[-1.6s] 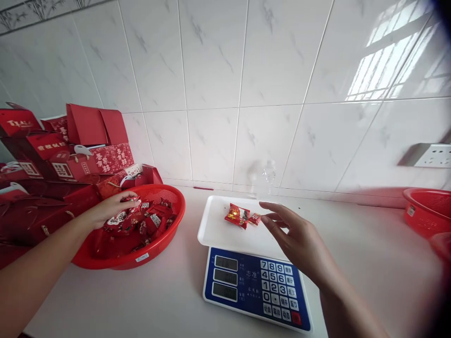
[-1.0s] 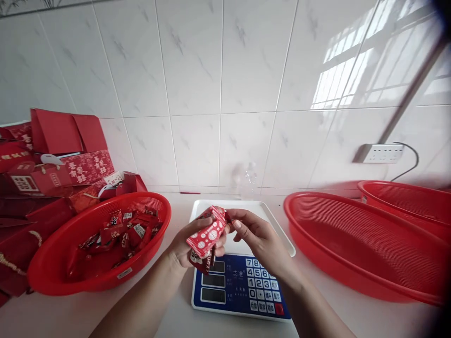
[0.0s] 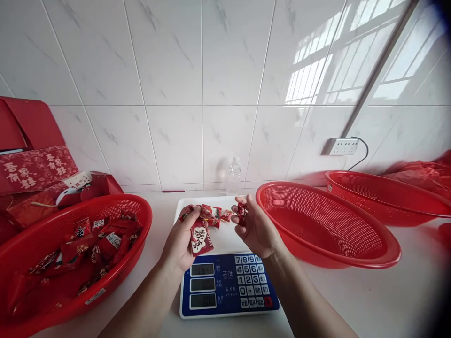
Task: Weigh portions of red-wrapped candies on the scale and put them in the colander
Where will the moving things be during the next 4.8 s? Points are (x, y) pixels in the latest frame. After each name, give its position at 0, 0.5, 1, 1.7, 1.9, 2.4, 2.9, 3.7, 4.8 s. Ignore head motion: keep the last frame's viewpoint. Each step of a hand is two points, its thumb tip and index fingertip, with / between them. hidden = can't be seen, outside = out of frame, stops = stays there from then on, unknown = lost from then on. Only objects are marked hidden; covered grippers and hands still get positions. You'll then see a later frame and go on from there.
red candy packet with white dots: (211, 223) (218, 217) (231, 230) stops
dark red candy packet with white emblem: (200, 238) (200, 249) (190, 234) (210, 240) (218, 226) (214, 236) stops
dark red candy packet with white lettering: hidden hidden hidden hidden (193, 232) (189, 231) (194, 236) (218, 234) hidden
small bright red candy: hidden hidden (177, 206) (190, 215) (178, 211) (174, 208) (186, 211) (216, 221) (216, 224)
left hand: (201, 205)/(197, 210) (209, 210)/(207, 213) (195, 203)/(190, 203) (202, 210)/(200, 210) (195, 204)/(193, 204) (190, 202)/(188, 202) (203, 208)/(200, 208) (225, 229)/(223, 229) (212, 218)/(211, 228)
right hand: (249, 191)/(239, 200) (226, 209)/(232, 223) (233, 219)/(240, 228) (210, 244)/(220, 253) (216, 233)/(219, 242) (218, 234)/(214, 233) (235, 215)/(227, 199) (221, 216)/(226, 223) (217, 227)/(222, 233)

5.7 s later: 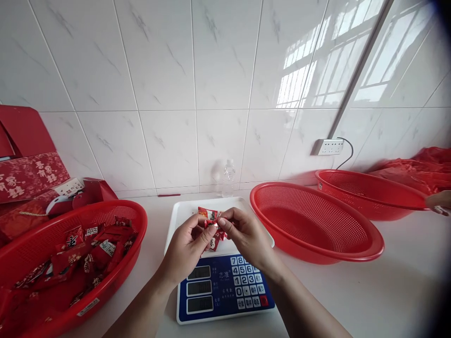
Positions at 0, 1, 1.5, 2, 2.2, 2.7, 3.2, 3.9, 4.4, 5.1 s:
dark red candy packet with white lettering: hidden (183, 227) (188, 219) (193, 221) (193, 222) (195, 222) (194, 222) hidden hidden (212, 236)
small bright red candy: (213, 223) (223, 212) hidden hidden hidden hidden hidden hidden hidden hidden
left hand: (215, 224)/(215, 231) (185, 220)/(175, 200) (195, 219)/(189, 200) (200, 222)/(197, 203) (201, 223)/(198, 204) (203, 223)/(200, 204) (203, 223)/(199, 204) (207, 222)/(209, 206) (212, 240)/(213, 223) (217, 234)/(227, 228)
right hand: (218, 218)/(220, 225) (231, 211)/(227, 212) (230, 215)/(223, 212) (225, 224)/(216, 219) (224, 229)/(217, 220) (229, 228)/(216, 223) (226, 226)/(219, 218) (221, 223)/(211, 220) (233, 221)/(236, 231) (214, 245)/(208, 253)

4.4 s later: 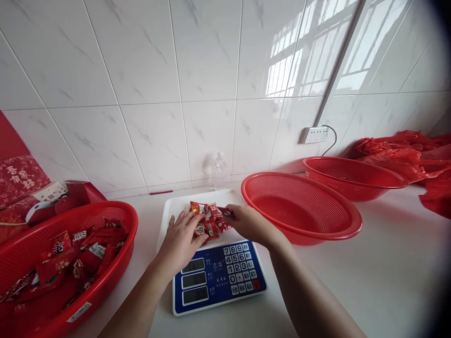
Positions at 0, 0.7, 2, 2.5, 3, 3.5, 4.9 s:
dark red candy packet with white lettering: hidden (200, 230) (145, 211) (149, 211) (151, 213) (154, 212) (157, 213)
left hand: (204, 234)/(205, 217) (205, 228)/(215, 221) (145, 201)/(153, 198) (150, 202)/(157, 197) (153, 204)/(159, 199) (156, 203)/(162, 200) (160, 203)/(166, 200)
right hand: (223, 214)/(227, 223) (203, 239)/(198, 247) (227, 228)/(219, 223) (264, 195)/(259, 184) (217, 222)/(212, 214) (224, 220)/(219, 218) (244, 196)/(241, 187)

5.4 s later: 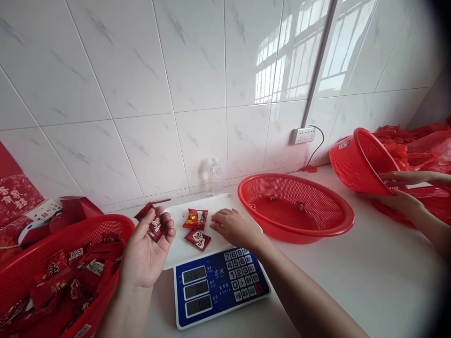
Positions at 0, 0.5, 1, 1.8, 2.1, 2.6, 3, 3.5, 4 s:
red and gold candy packet: (195, 219) (195, 219) (195, 219) (240, 182) (296, 226) stops
dark red candy packet with white lettering: (153, 222) (154, 224) (154, 225) (159, 224) (159, 226) (163, 224) (164, 224) (172, 221) (199, 232)
left hand: (156, 213)/(161, 211) (157, 214)/(162, 211) (157, 214)/(162, 211) (163, 214)/(167, 213) (164, 214)/(168, 214) (166, 215)/(173, 213) (169, 215)/(175, 214) (176, 215)/(178, 214) (211, 234)/(206, 228)
right hand: (212, 223)/(211, 225) (246, 206)/(235, 205) (222, 240)/(196, 236) (245, 191)/(239, 180) (215, 217)/(211, 201) (198, 247)/(191, 247) (241, 202)/(232, 202) (238, 197)/(236, 181) (199, 234)/(191, 216)

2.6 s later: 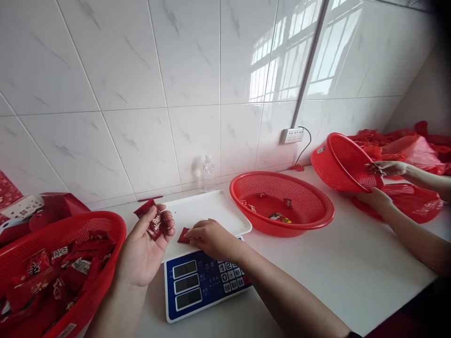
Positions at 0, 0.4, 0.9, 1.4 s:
dark red candy packet with white lettering: (153, 219) (155, 219) (163, 216) (189, 227)
left hand: (157, 210)/(163, 208) (159, 210)/(166, 209) (166, 211)/(169, 209) (201, 227)/(196, 222)
right hand: (189, 242)/(182, 242) (232, 198)/(223, 198) (229, 193)/(227, 178) (189, 228)/(182, 211)

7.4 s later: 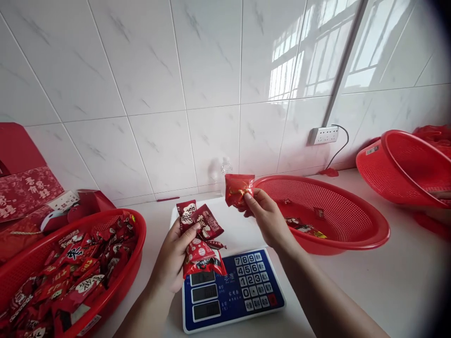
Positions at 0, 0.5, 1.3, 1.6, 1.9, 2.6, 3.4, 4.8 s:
handful of red candy packets: (200, 244) (197, 244) (158, 235) (160, 235) (179, 248) (190, 244) (195, 250) (206, 255)
orange-red candy packet: (239, 190) (219, 212) stops
maroon candy packet with white print: (207, 223) (205, 223) (209, 233) (212, 223) (212, 223) (212, 223) hidden hidden
slim dark red candy packet: (216, 245) (213, 244) (177, 223) (178, 224) (199, 248) (206, 238) (218, 222) hidden
left hand: (202, 225)/(198, 212) (197, 222)/(194, 212) (155, 210)/(155, 210) (159, 211)/(157, 212) (187, 222)/(187, 222) (191, 217)/(190, 220) (192, 217)/(196, 218) (211, 238)/(213, 227)
right hand: (242, 194)/(240, 198) (222, 217)/(218, 216) (223, 235)/(211, 225) (211, 245)/(203, 234) (221, 217)/(215, 211) (214, 256)/(213, 239) (226, 222)/(221, 211) (218, 229)/(221, 235)

